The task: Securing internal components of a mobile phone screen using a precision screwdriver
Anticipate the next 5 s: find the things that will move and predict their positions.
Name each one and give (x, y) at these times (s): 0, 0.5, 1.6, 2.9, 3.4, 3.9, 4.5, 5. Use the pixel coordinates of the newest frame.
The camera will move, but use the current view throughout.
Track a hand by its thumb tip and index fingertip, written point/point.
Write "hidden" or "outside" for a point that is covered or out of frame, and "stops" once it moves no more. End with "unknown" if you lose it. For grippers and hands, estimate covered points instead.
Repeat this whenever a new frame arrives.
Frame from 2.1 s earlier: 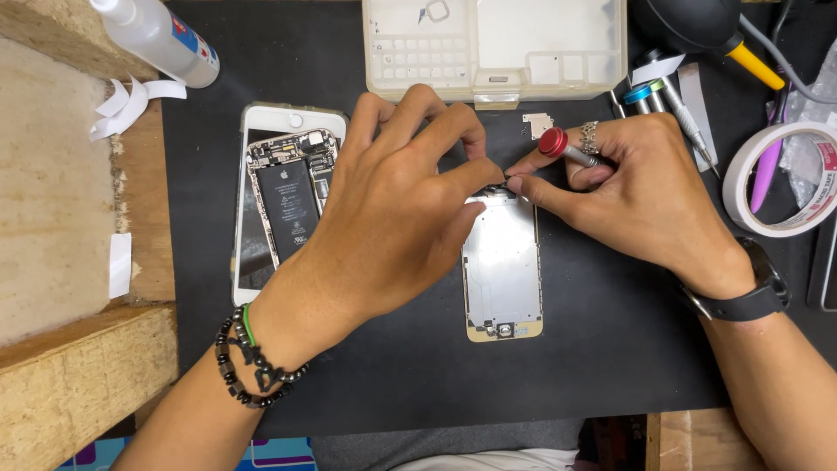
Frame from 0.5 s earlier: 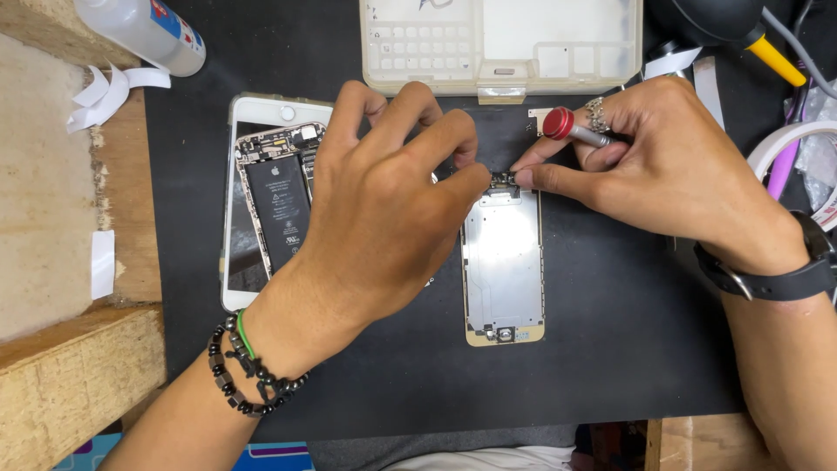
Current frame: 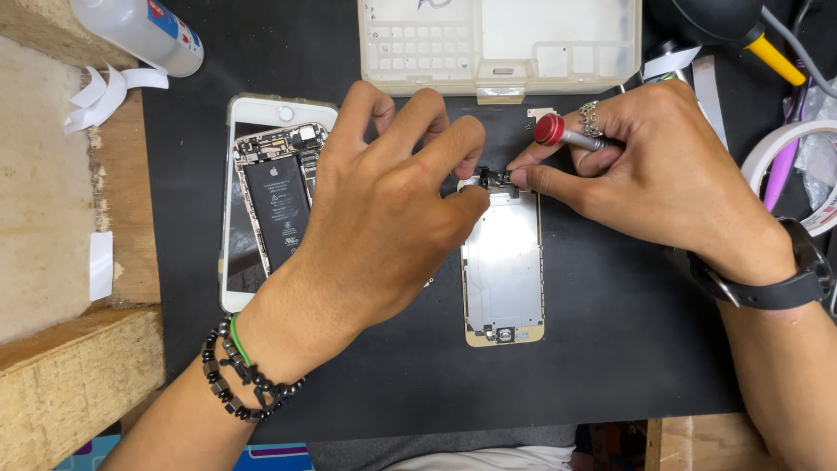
red-capped precision screwdriver: (578, 139) (570, 149) (567, 149) (571, 172) (584, 165) (573, 171) (570, 169) (565, 173)
left hand: (422, 160)/(425, 223) (440, 159)/(430, 221) (446, 146)/(443, 194) (478, 199)/(472, 183) (446, 178)/(459, 196) (442, 196)/(470, 159) (426, 168)/(447, 192) (416, 177)/(437, 197)
right hand: (511, 173)/(515, 171) (508, 174)/(629, 176) (497, 185)/(510, 177) (515, 183)/(525, 187) (511, 183)/(524, 179) (509, 185)/(506, 165) (501, 187)/(516, 191) (505, 186)/(504, 174)

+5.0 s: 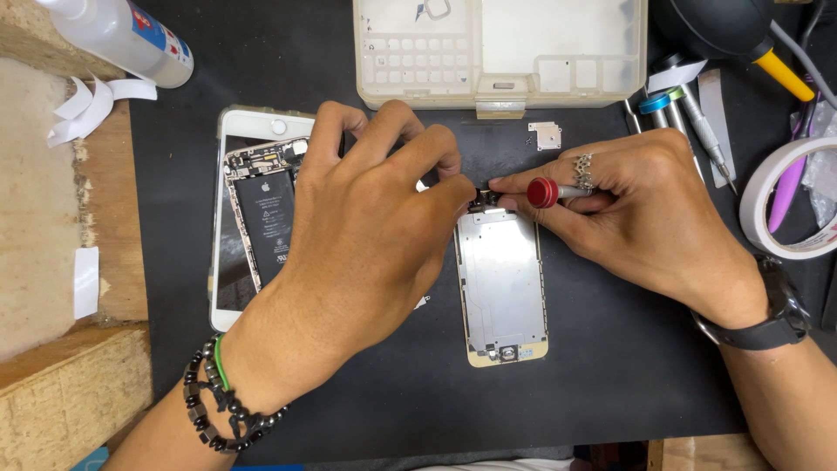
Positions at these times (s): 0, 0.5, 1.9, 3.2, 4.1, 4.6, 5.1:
red-capped precision screwdriver: (570, 192) (568, 194) (565, 193) (649, 152) (642, 130) stops
small narrow metal bracket: hidden hidden (460, 202) hidden (432, 202) (415, 188) hidden
left hand: (417, 195)/(437, 217) (444, 190)/(447, 207) (427, 204)/(435, 215) (399, 198)/(433, 184) (399, 209)/(421, 192) (385, 192)/(406, 173) (409, 196)/(419, 184)
right hand: (507, 204)/(507, 192) (511, 207)/(507, 194) (511, 202)/(496, 182) (651, 178)/(658, 139) (613, 175)/(639, 148) (489, 347)/(523, 153) (510, 268)/(504, 189)

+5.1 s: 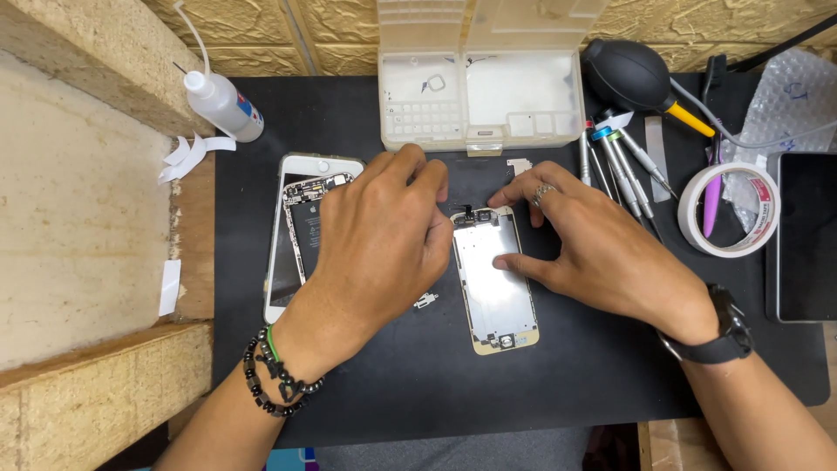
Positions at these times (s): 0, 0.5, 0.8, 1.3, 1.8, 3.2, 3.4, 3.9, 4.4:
phone screen assembly with silver backplate: (494, 280) (493, 280) (493, 283) (495, 289) (501, 295) (526, 277) stops
left hand: (421, 210)/(429, 201) (421, 230)/(434, 210) (425, 234)/(433, 216) (470, 297)/(456, 207) (477, 300)/(461, 215) (516, 232)/(521, 214) (525, 234)/(523, 212) (521, 233)/(534, 219) (513, 237)/(531, 221)
right hand: (501, 269)/(493, 208) (502, 245)/(496, 202) (504, 231)/(495, 211) (502, 261)/(501, 213) (515, 267)/(514, 224) (544, 250)/(534, 235) (542, 246)/(527, 228) (535, 254)/(528, 243) (538, 251)/(531, 238)

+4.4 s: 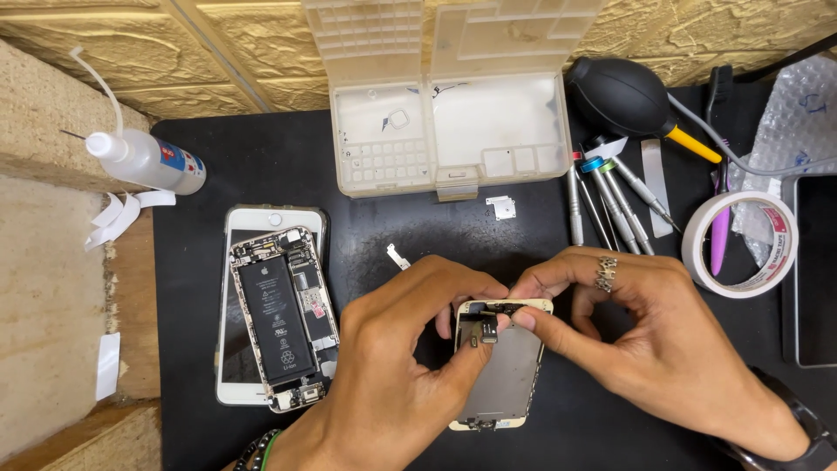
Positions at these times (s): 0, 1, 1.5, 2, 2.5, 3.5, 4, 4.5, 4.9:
phone screen assembly with silver backplate: (502, 365) (505, 365) (486, 359) (488, 361) (497, 373) (500, 369) (496, 364) stops
left hand: (486, 315)/(506, 298) (495, 315)/(511, 302) (465, 300)/(498, 277) (497, 308)/(501, 285) (511, 322)/(511, 299) (505, 314)/(509, 303) (500, 312)/(503, 297) (477, 325)/(501, 297) (472, 327)/(500, 300)
right hand: (519, 318)/(512, 301) (518, 314)/(503, 295) (506, 294)/(504, 281) (505, 303)/(503, 288) (520, 329)/(510, 303) (528, 324)/(521, 291) (525, 312)/(523, 301) (525, 314)/(525, 303) (531, 310)/(530, 306)

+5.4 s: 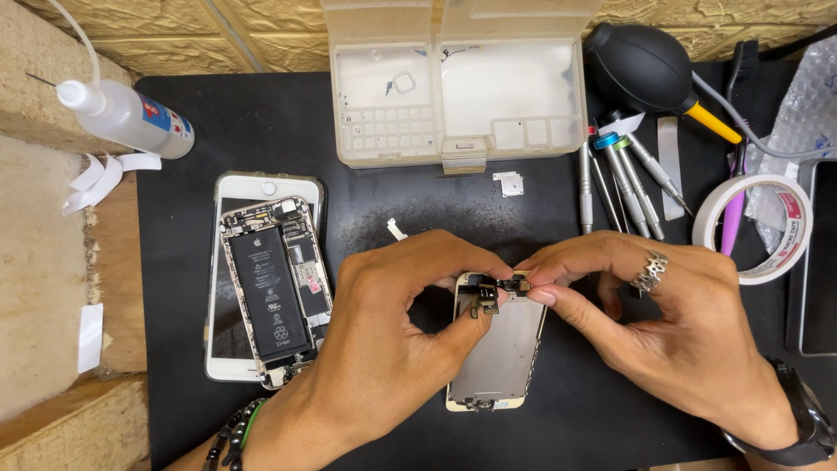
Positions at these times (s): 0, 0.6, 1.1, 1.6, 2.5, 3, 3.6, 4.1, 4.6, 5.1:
left hand: (482, 301)/(509, 276) (487, 293)/(507, 281) (482, 299)/(509, 278) (502, 298)/(515, 279) (478, 289)/(514, 271) (480, 301)/(512, 269) (471, 297)/(503, 270) (475, 280)/(503, 265) (479, 289)/(508, 262) (495, 283)/(507, 279)
right hand: (539, 290)/(536, 283) (540, 294)/(529, 284) (534, 289)/(532, 272) (529, 292)/(528, 266) (528, 293)/(529, 286) (533, 291)/(541, 268) (524, 287)/(535, 278) (528, 288)/(535, 263) stops

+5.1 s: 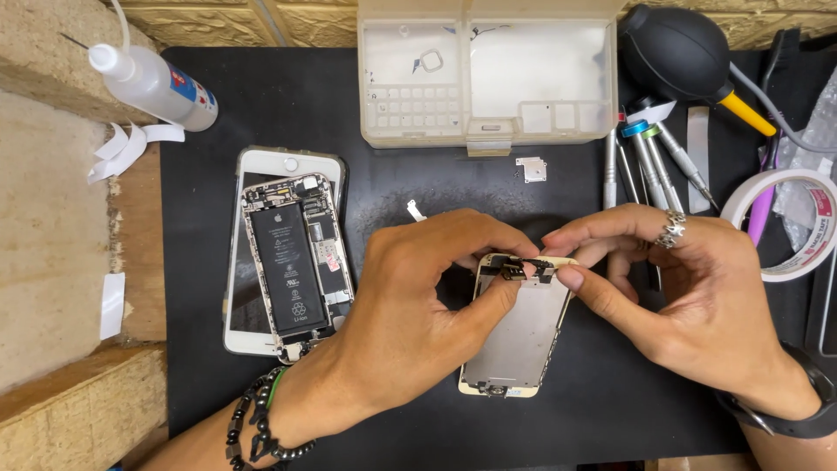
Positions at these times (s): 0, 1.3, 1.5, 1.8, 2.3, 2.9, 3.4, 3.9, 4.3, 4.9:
phone screen assembly with silver backplate: (515, 327) (516, 328) (516, 328) (517, 325) (518, 324) (515, 323) (518, 323) (515, 319) (509, 314) (502, 311)
left hand: (520, 264)/(533, 260) (520, 277)/(533, 243) (517, 280)/(535, 243) (528, 263)/(532, 249) (520, 270)/(532, 251) (522, 272)/(530, 245) (522, 273)/(529, 241) (487, 278)/(517, 240) (490, 262)/(511, 234) (451, 263)/(499, 219)
right hand: (560, 271)/(556, 248) (549, 274)/(553, 247) (549, 277)/(547, 252) (556, 281)/(550, 247) (557, 275)/(552, 245) (556, 276)/(547, 245) (564, 272)/(550, 242) (544, 277)/(544, 239) (541, 281)/(530, 234) (542, 276)/(531, 217)

